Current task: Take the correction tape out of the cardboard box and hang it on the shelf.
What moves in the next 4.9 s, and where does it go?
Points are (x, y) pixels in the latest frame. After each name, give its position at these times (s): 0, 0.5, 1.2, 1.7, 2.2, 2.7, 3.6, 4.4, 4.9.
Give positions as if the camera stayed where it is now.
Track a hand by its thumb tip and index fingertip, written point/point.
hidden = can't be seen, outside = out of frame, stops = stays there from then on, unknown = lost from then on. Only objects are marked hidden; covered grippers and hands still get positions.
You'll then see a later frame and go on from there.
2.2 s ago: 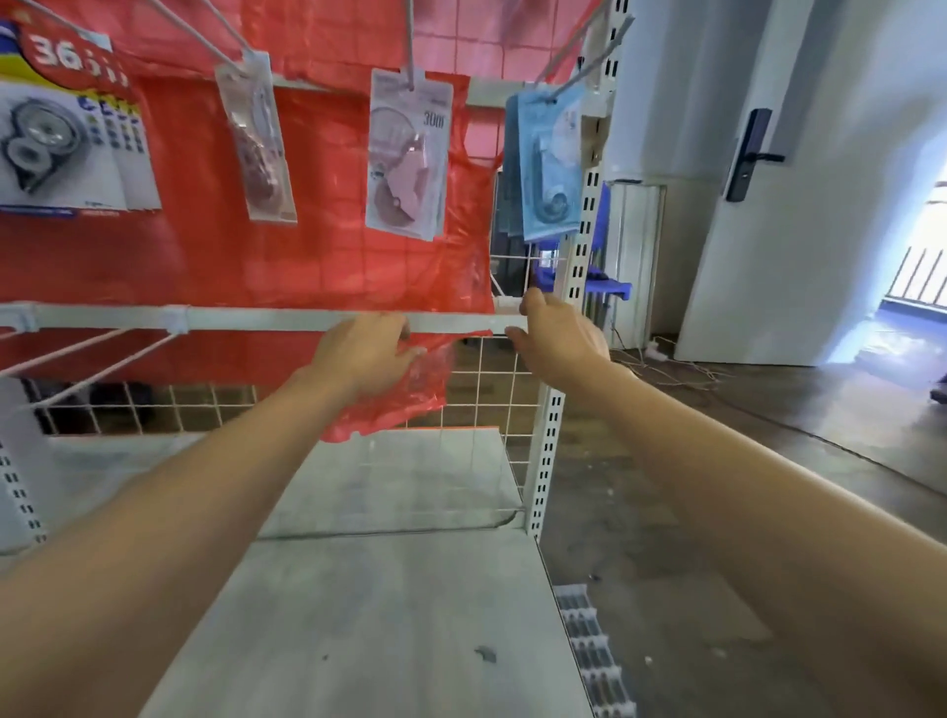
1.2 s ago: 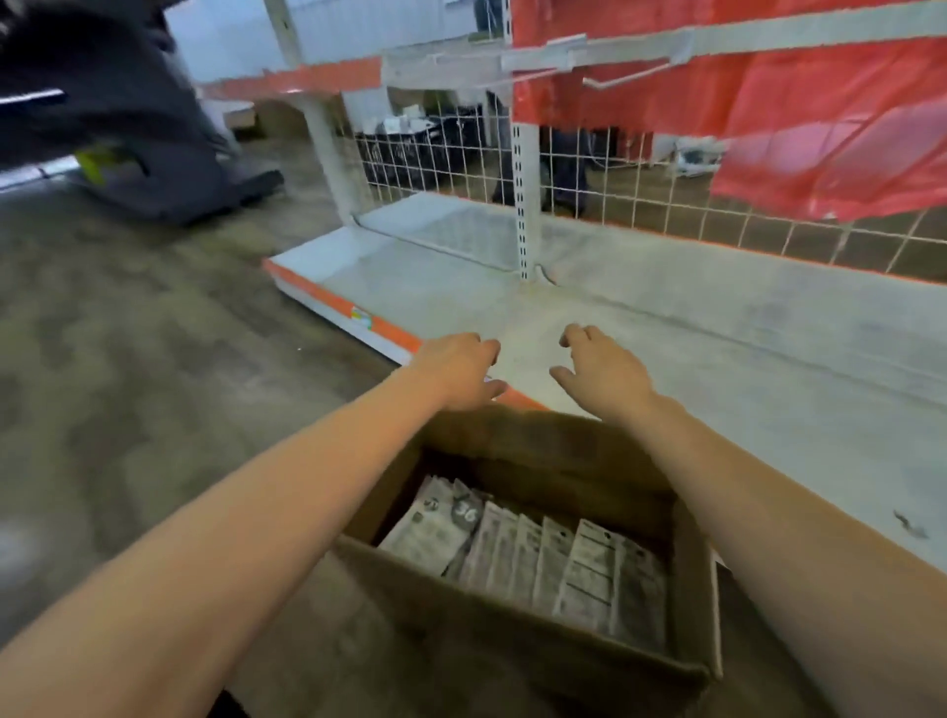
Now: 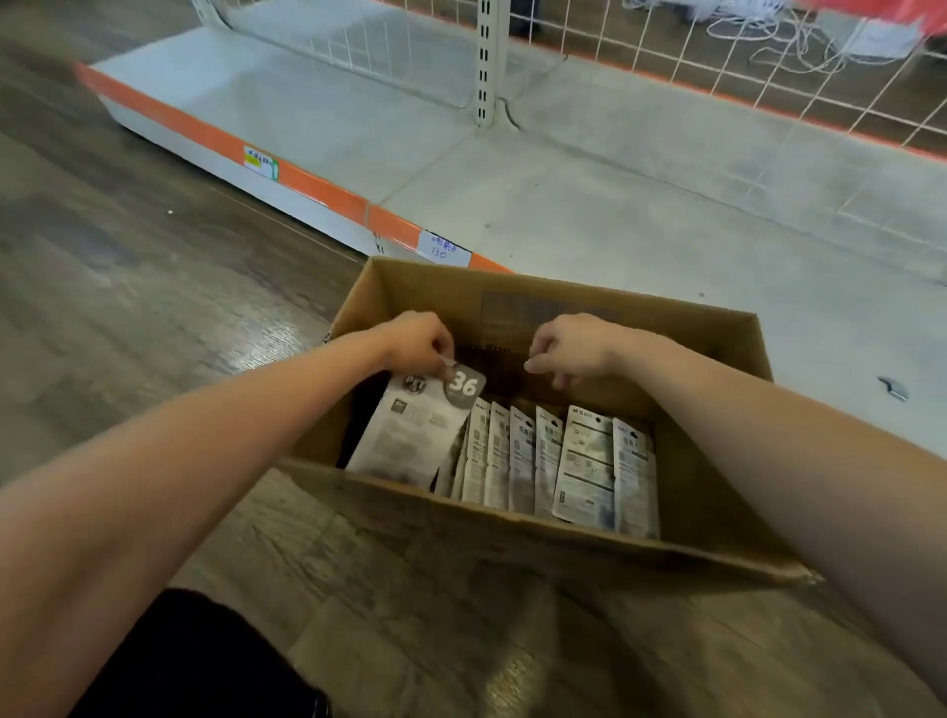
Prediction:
black correction tape in blue and white pack: (416, 426) (542, 227) (602, 215) (591, 182) (593, 195) (610, 133) (651, 176) (488, 134) (532, 172)
pink correction tape pack: hidden hidden hidden (495, 394) (541, 257) (559, 165) (597, 153) (616, 138) (764, 141)
left hand: (455, 370)/(452, 370) (489, 287)/(474, 295) (500, 393)/(503, 387) (495, 339)/(493, 339) (507, 154)/(508, 168) (601, 55)/(624, 71) (579, 156)/(611, 135) (593, 141)/(571, 118) (580, 151)/(558, 122)
right hand: (521, 361)/(527, 360) (563, 272)/(551, 252) (631, 256)/(623, 238) (623, 234)/(613, 214) (633, 233)/(618, 220) (635, 180)/(635, 141) (697, 177)/(682, 149) (641, 204)/(639, 145) (722, 170)/(760, 151)

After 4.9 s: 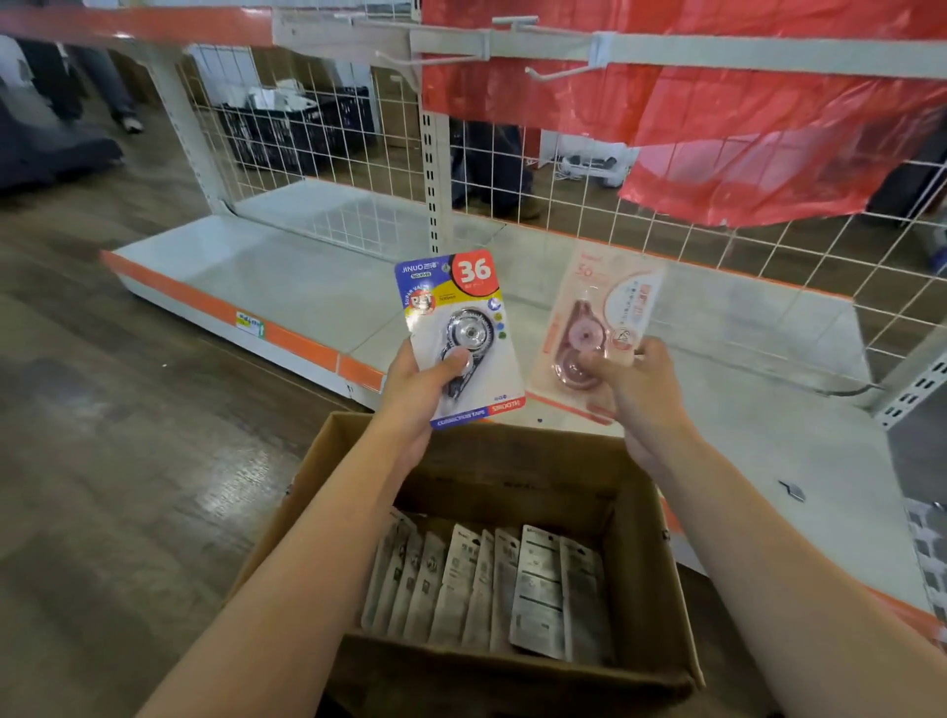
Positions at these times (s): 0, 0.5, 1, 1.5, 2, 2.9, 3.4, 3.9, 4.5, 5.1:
black correction tape in blue and white pack: (460, 338) (536, 255) outside outside (808, 1) outside outside outside outside outside
pink correction tape pack: (598, 332) (658, 251) outside outside outside outside outside outside outside outside
left hand: (470, 348)/(458, 324) (542, 275)/(533, 249) outside outside outside outside outside outside outside outside
right hand: (572, 352)/(599, 336) (624, 283)/(657, 257) outside outside outside outside outside outside outside outside

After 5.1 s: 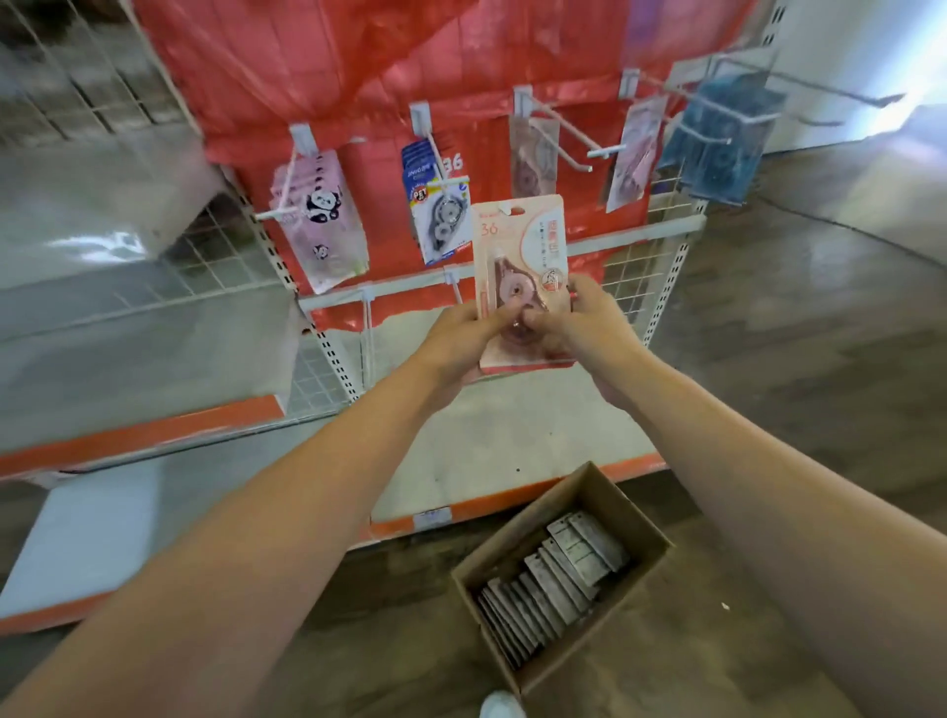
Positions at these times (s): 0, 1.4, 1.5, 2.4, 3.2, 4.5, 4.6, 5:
pink correction tape pack: (522, 283) outside outside (845, 137) (686, 58) (578, 218) (579, 219) (557, 204)
left hand: (521, 306)/(528, 309) outside outside (809, 192)/(787, 208) (599, 132)/(598, 119) (575, 234)/(565, 232) (575, 234)/(569, 235) (555, 235)/(541, 237)
right hand: (520, 315)/(535, 286) outside outside (821, 163)/(828, 155) (679, 74)/(673, 62) (578, 246)/(587, 233) (578, 245)/(587, 233) (578, 249)/(597, 229)

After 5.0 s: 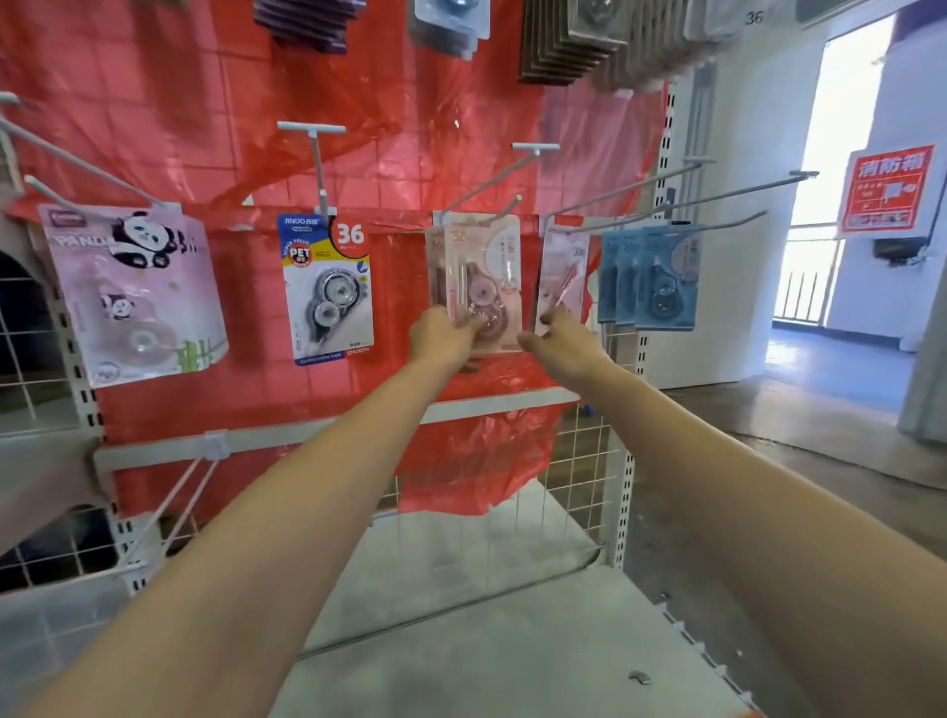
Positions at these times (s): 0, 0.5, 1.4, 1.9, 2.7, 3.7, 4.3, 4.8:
pink correction tape pack: (484, 284) (447, 271) stops
pink correction tape pack: hidden hidden hidden hidden outside outside (537, 425) (511, 285)
pink correction tape pack: hidden hidden hidden hidden outside (408, 699) (441, 413) (397, 293)
left hand: (485, 317)/(468, 328) (449, 347)/(429, 346) outside outside outside (422, 691)/(433, 676) (458, 402)/(453, 393) (414, 306)/(405, 286)
right hand: (517, 331)/(538, 317) (514, 353)/(528, 321) outside outside outside outside/(499, 685) (535, 426)/(546, 416) (505, 309)/(541, 283)

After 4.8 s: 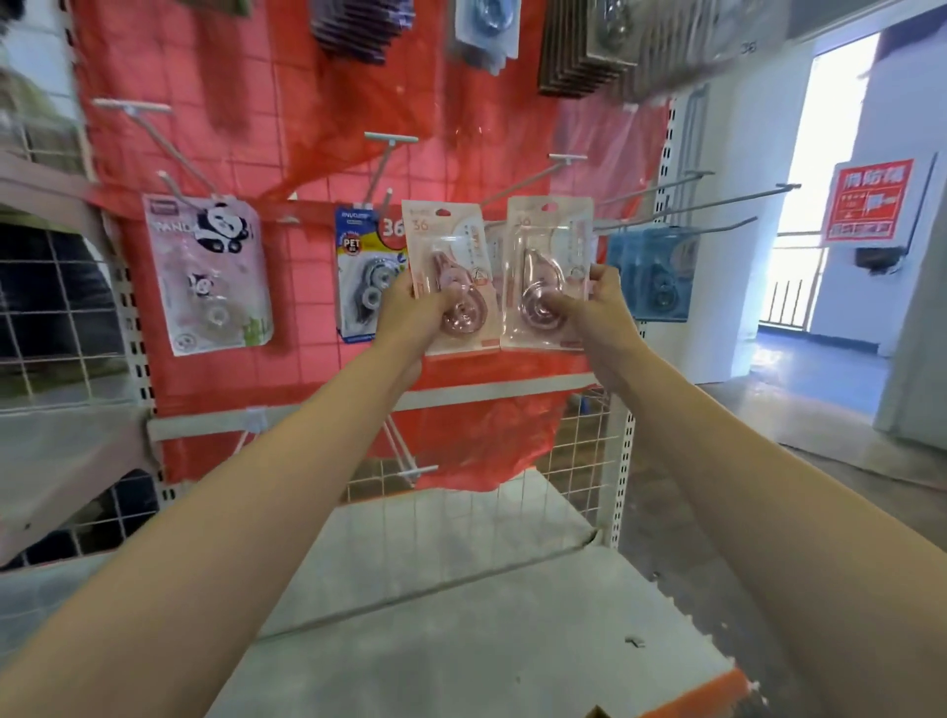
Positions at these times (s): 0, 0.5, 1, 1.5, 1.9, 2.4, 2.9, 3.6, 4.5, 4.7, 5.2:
pink correction tape pack: (547, 272) (512, 275) (475, 265) (475, 265) (475, 265) (475, 265) (475, 265) hidden hidden hidden hidden
pink correction tape pack: (451, 277) (444, 290) (465, 297) (533, 265) (543, 263) (505, 282) (496, 269) stops
left hand: (460, 290)/(450, 273) (446, 307)/(431, 280) (456, 311)/(452, 291) (527, 273)/(519, 272) (525, 273)/(517, 283) (479, 411)/(472, 394) (510, 453)/(505, 422) outside outside outside outside
right hand: (537, 294)/(567, 273) (515, 281)/(533, 273) (506, 312)/(492, 341) (525, 291)/(520, 295) (532, 280)/(520, 286) (504, 291)/(525, 289) (530, 392)/(538, 367) outside/(581, 698) outside outside outside

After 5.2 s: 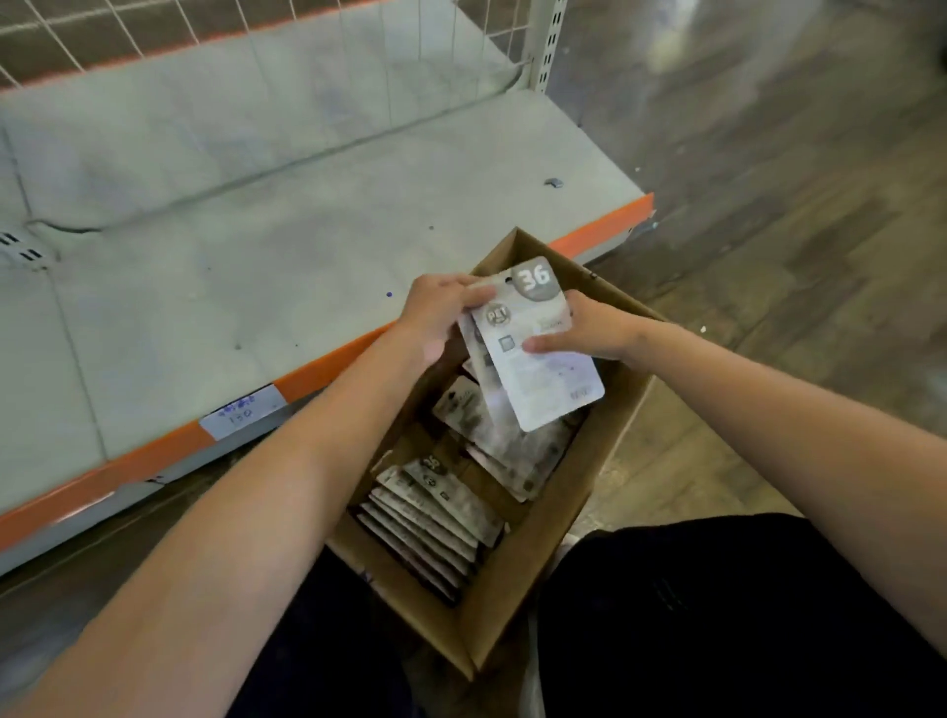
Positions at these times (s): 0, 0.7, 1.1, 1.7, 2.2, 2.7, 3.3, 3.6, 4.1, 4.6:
blue correction tape in blue and white pack: (536, 343) (444, 292) (419, 238) (375, 18) outside hidden hidden hidden hidden outside
blue correction tape in blue and white pack: (485, 378) (418, 247) (342, 240) outside hidden hidden hidden hidden hidden outside
left hand: (493, 295)/(494, 290) (459, 219)/(467, 255) (385, 234)/(397, 210) (374, 96)/(358, 25) outside unknown
right hand: (507, 351)/(521, 326) (452, 211)/(435, 270) (433, 259)/(402, 222) (407, 123)/(389, 93) outside unknown

